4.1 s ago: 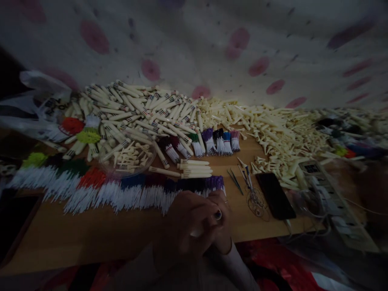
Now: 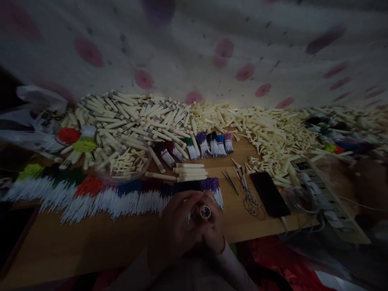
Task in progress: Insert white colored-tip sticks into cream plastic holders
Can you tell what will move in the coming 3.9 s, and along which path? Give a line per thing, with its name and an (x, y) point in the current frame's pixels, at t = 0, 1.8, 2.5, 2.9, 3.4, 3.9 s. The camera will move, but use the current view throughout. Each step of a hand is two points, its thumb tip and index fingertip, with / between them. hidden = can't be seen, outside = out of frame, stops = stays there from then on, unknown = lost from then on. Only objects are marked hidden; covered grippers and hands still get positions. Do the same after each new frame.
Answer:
cream plastic tube holder: (204, 212) (192, 201) (194, 196) (195, 194) (197, 172) (194, 139)
metal tweezers: (230, 181) (230, 181) (230, 181) (230, 181) (237, 167) (252, 138)
left hand: (205, 218)/(203, 197) (194, 202)/(195, 199) (195, 195)/(197, 192) (197, 193)/(198, 189) (200, 171)/(203, 166) (196, 139)/(202, 132)

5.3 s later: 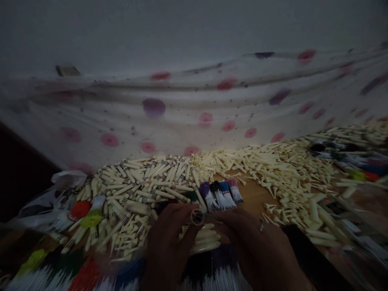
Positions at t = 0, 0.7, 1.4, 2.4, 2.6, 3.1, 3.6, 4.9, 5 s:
cream plastic tube holder: (196, 218) (197, 219) (195, 222) (196, 227) (196, 229) (193, 229) stops
metal tweezers: (212, 217) (214, 219) (208, 228) (216, 235) (215, 237) (210, 237) (211, 240) (219, 251) (217, 250)
left hand: (196, 216)/(200, 209) (197, 216)/(201, 210) (194, 219)/(196, 214) (195, 225)/(199, 218) (195, 225)/(200, 219) (195, 228)/(196, 223) (188, 226)/(194, 220) stops
right hand: (221, 225)/(210, 219) (226, 228)/(211, 220) (221, 236)/(201, 228) (227, 246)/(213, 232) (229, 244)/(214, 233) (229, 248)/(210, 239) (232, 248)/(210, 245) (238, 257)/(213, 244) (236, 257)/(212, 249)

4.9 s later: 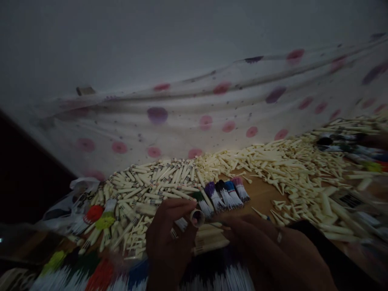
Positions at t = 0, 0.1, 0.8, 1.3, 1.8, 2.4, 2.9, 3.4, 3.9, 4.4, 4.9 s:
left hand: (192, 214)/(194, 208) (192, 214)/(195, 207) (192, 213)/(195, 208) (193, 210)/(198, 206) (195, 211)/(200, 205) (199, 213)/(198, 209) (200, 218)/(209, 202) (200, 212)/(200, 209) (201, 213)/(199, 211) stops
right hand: (235, 233)/(213, 225) (234, 233)/(213, 230) (240, 232)/(217, 226) (238, 232)/(216, 230) (240, 233)/(216, 224) (239, 229)/(213, 219) (236, 219)/(218, 221) (245, 238)/(221, 220) (237, 240)/(215, 224) (245, 236)/(218, 224) unknown

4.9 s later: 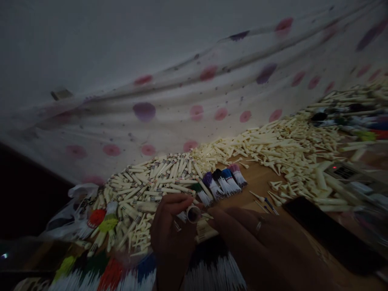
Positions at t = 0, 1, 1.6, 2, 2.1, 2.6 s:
left hand: (196, 207)/(191, 206) (197, 208)/(201, 199) stops

